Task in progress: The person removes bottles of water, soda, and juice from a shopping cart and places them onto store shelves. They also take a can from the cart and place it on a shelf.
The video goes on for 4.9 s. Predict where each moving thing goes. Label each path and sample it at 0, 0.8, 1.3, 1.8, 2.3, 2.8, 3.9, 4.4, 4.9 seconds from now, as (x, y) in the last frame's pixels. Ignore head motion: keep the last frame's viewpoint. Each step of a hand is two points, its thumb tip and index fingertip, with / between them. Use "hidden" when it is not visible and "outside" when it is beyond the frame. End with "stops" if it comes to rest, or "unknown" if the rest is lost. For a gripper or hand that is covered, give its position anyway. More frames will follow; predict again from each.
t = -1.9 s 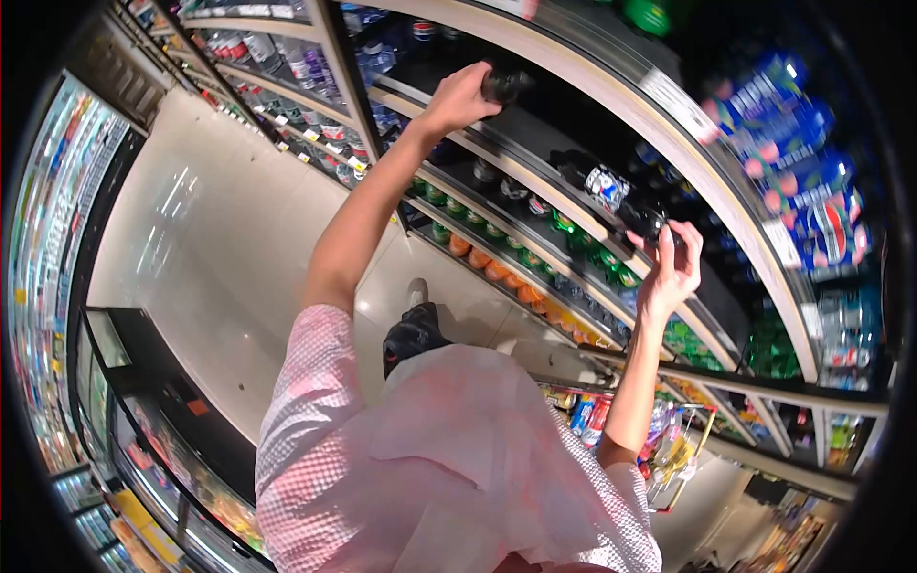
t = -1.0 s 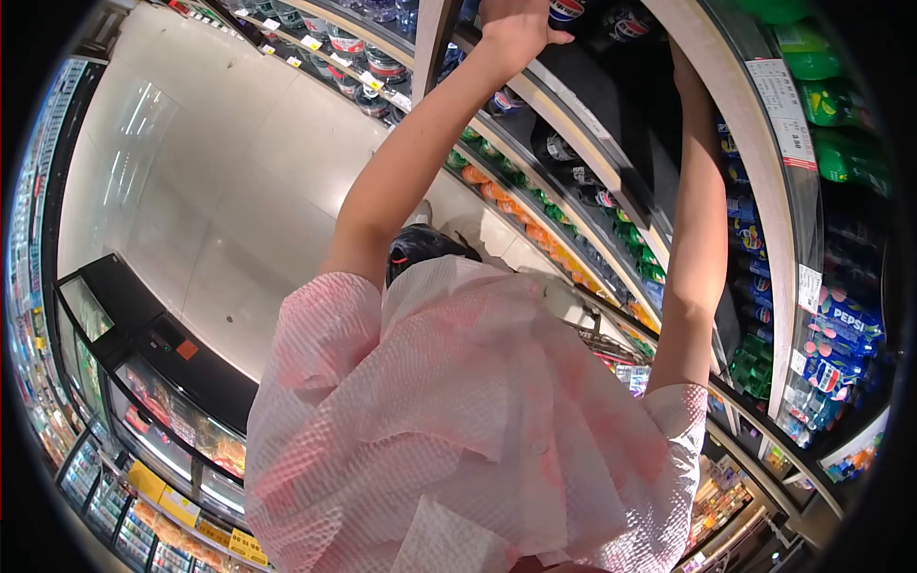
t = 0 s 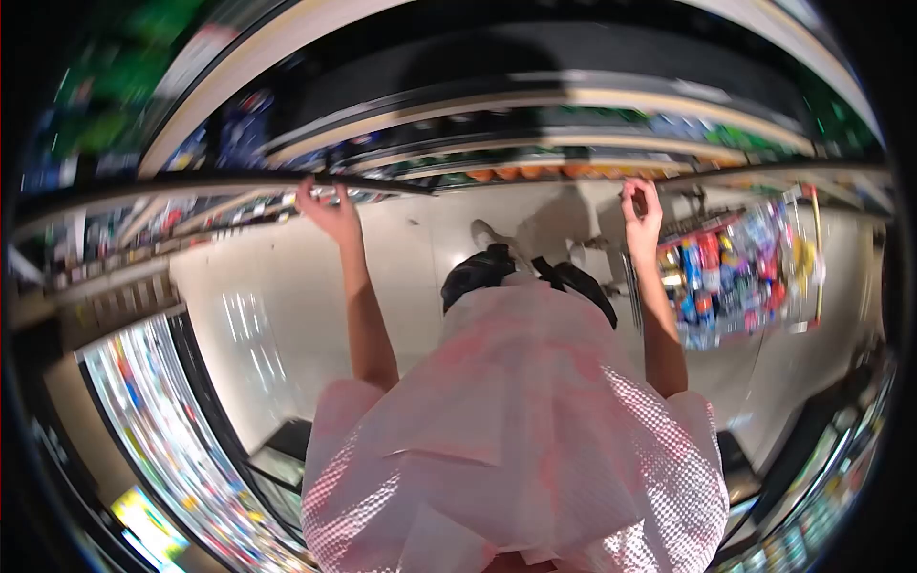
black-label Pepsi bottle: hidden hidden hidden (769, 332) (731, 263) (427, 62) hidden hidden hidden
blue-capped Pepsi bottle: hidden (772, 288) (772, 288) (772, 288) hidden hidden (763, 304) (764, 300) (799, 283)
left hand: (342, 185)/(314, 181) (496, 282)/(489, 275) (486, 307)/(482, 299) (517, 273)/(513, 266) (693, 281)/(696, 229) (421, 75)/(395, 44) (365, 8)/outside (413, 52)/(391, 37) (692, 232)/(694, 209)
right hand: (625, 198)/(627, 188) (742, 324)/(749, 327) (745, 325)/(753, 327) (786, 336)/(783, 341) (756, 257)/(760, 256) (581, 218)/(576, 189) (753, 309)/(760, 302) (754, 308)/(760, 308) (799, 286)/(799, 292)

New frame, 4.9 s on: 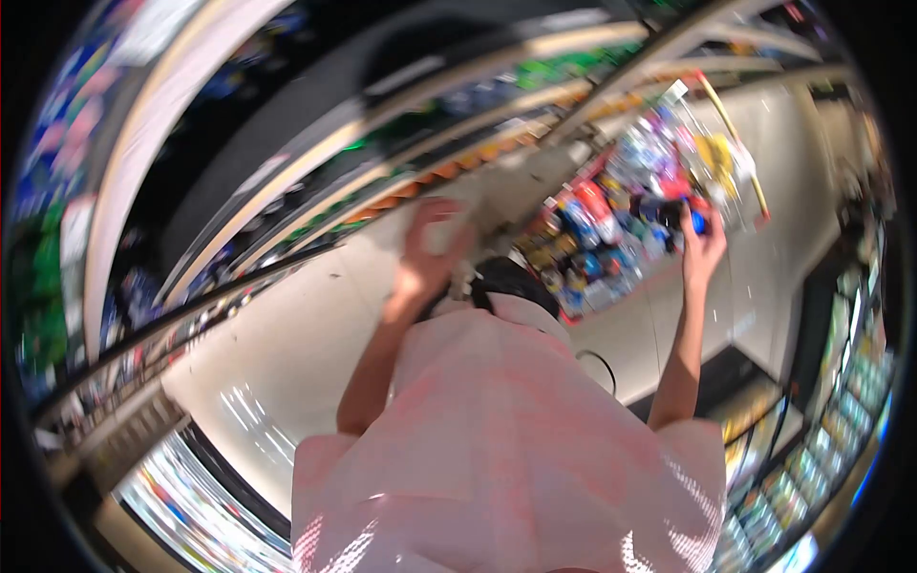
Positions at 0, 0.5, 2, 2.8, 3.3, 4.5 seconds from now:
blue-capped Pepsi bottle: (666, 215) (251, 265) hidden hidden hidden hidden
blue-capped Pepsi bottle: hidden hidden (669, 203) (693, 209) (450, 264) hidden
left hand: (458, 233)/(448, 209) (262, 258)/(228, 244) (203, 240)/(182, 233) (337, 277)/(323, 263) (457, 277)/(443, 229) (182, 145)/(181, 145)
right hand: (684, 210)/(690, 216) (280, 313)/(268, 292) (671, 194)/(685, 199) (700, 208)/(707, 217) (468, 279)/(487, 259) (689, 226)/(696, 231)

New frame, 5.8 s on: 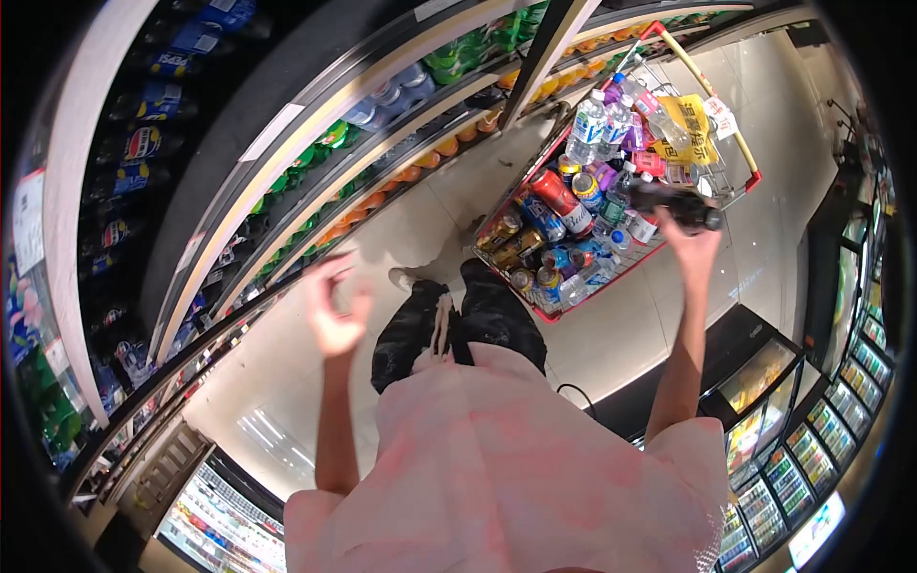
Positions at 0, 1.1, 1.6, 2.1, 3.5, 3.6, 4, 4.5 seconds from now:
black-label Pepsi bottle: (673, 205) (360, 336) (375, 334) (381, 321) (126, 275) (130, 266) (135, 254) hidden
black-label Pepsi bottle: hidden hidden hidden (657, 241) (130, 249) (134, 243) (133, 247) hidden
left hand: (366, 285)/(342, 261) (385, 343)/(373, 336) (397, 343)/(385, 334) (404, 332)/(391, 324) (134, 267)/(121, 256) (136, 265)/(124, 250) (147, 251)/(141, 236) (226, 328)/(215, 329)
right hand: (658, 213)/(673, 196) (677, 205)/(669, 200) (666, 190)/(650, 192) (664, 212)/(653, 219) (124, 256)/(122, 237) (128, 262)/(123, 233) (143, 262)/(143, 241) (588, 235)/(595, 223)

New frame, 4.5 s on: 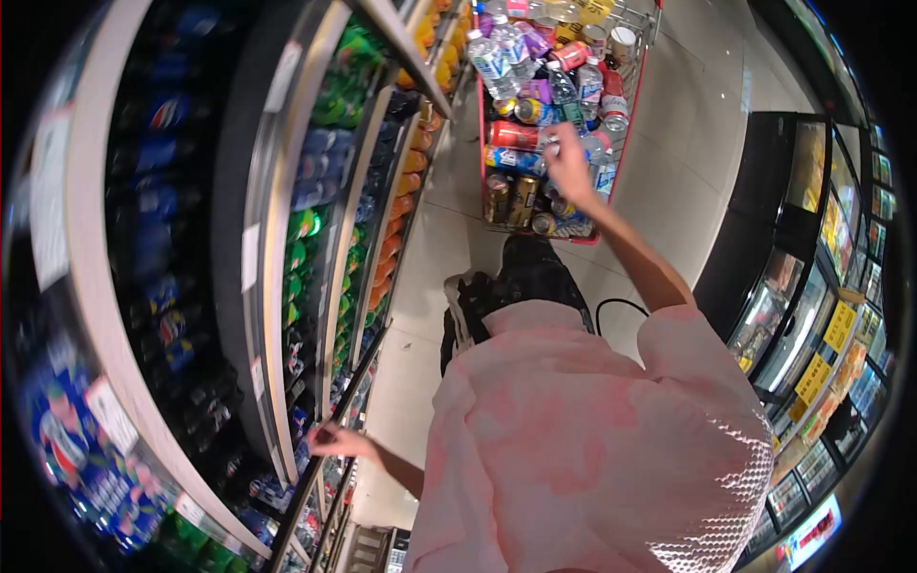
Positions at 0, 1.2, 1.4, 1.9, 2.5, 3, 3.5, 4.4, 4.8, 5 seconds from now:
black-label Pepsi bottle: hidden (572, 74) (591, 79) (447, 257) (343, 443) (270, 500) (243, 485) hidden hidden hidden
left hand: (324, 418)/(315, 424) (461, 338)/(453, 328) (457, 328)/(449, 320) (435, 240)/(441, 235) (330, 432)/(324, 438) (264, 485)/(253, 493) (235, 476)/(220, 476) (228, 405)/(216, 408) (241, 445)/(232, 456) (230, 410)/(208, 421)
right hand: (547, 149)/(544, 135) (564, 68)/(578, 59) (597, 76)/(607, 76) (496, 285)/(497, 264) (300, 359)/(287, 342) unknown

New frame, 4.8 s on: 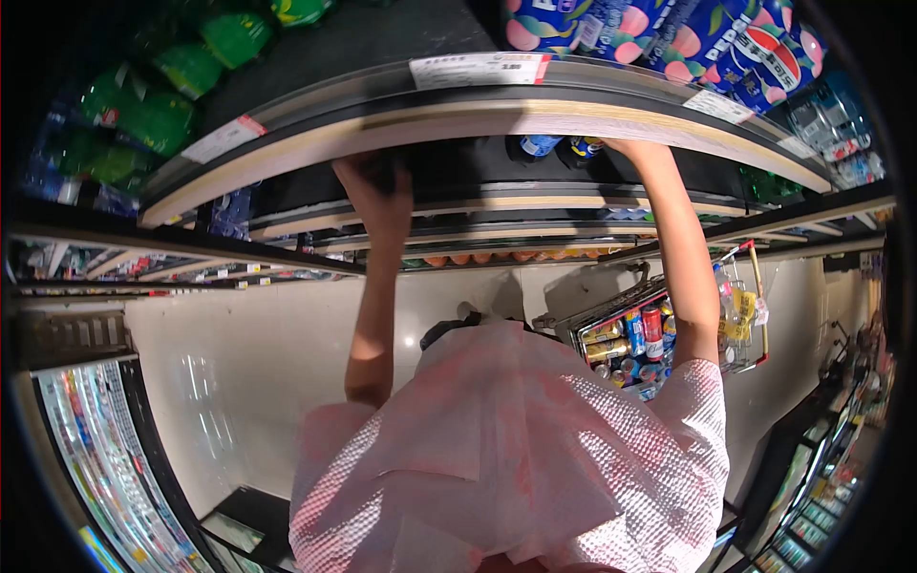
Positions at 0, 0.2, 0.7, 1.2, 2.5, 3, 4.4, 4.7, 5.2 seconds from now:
Pepsi bottle with blue and yellow label: (536, 146) (536, 146) (554, 147) hidden (547, 136) (561, 142) (521, 135) (523, 134) (513, 137)
Pepsi bottle with blue and yellow label: (580, 148) (583, 149) (591, 145) (601, 148) (604, 141) (602, 142) (571, 143) stops
left hand: (420, 164)/(389, 145) (538, 169)/(511, 129) (558, 165)/(533, 125) (442, 139)/(426, 118) (526, 135)/(496, 111) (528, 152)/(504, 148) (547, 163)/(523, 142) (551, 164)/(532, 141) (535, 161)/(506, 145)
right hand: (581, 114)/(588, 89) (584, 114)/(589, 92) (592, 117)/(595, 104) (526, 171)/(534, 138) (581, 158)/(580, 139) (578, 166)/(579, 146) (593, 166)/(593, 125) (592, 86)/(603, 59) (609, 133)/(609, 97)

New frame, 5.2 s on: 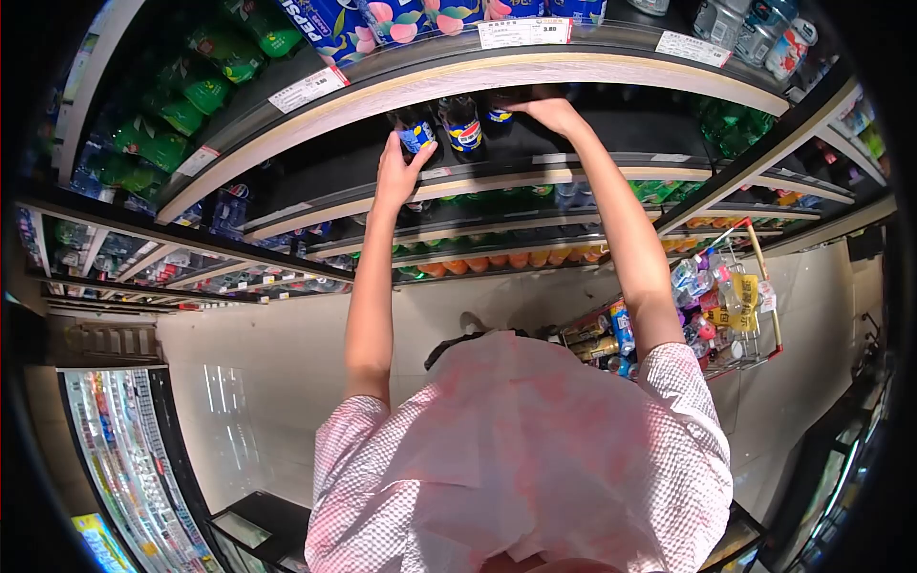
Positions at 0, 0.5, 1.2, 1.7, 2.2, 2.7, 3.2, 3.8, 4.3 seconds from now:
blue-label Pepsi bottle: hidden hidden (562, 76) (559, 70) (599, 87) (591, 77) (591, 77) (591, 77) hidden
clear bottle with pink label and blue cap: hidden hidden hidden hidden hidden (720, 330) (670, 369) (710, 360) (612, 322)
left hand: (433, 147)/(411, 140) (464, 146)/(403, 129) (447, 195)/(397, 183) (440, 338)/(412, 323) (444, 334)/(424, 317) (486, 292)/(485, 279) (510, 331)/(509, 323) (673, 381)/(685, 358) (590, 344)/(584, 334)
right hand: (493, 107)/(496, 77) (485, 128)/(488, 111) (548, 74)/(584, 54) (558, 79)/(583, 58) (591, 99)/(603, 76) (651, 168)/(666, 159) (653, 377)/(666, 359) (690, 366)/(703, 358) (672, 342)/(692, 345)

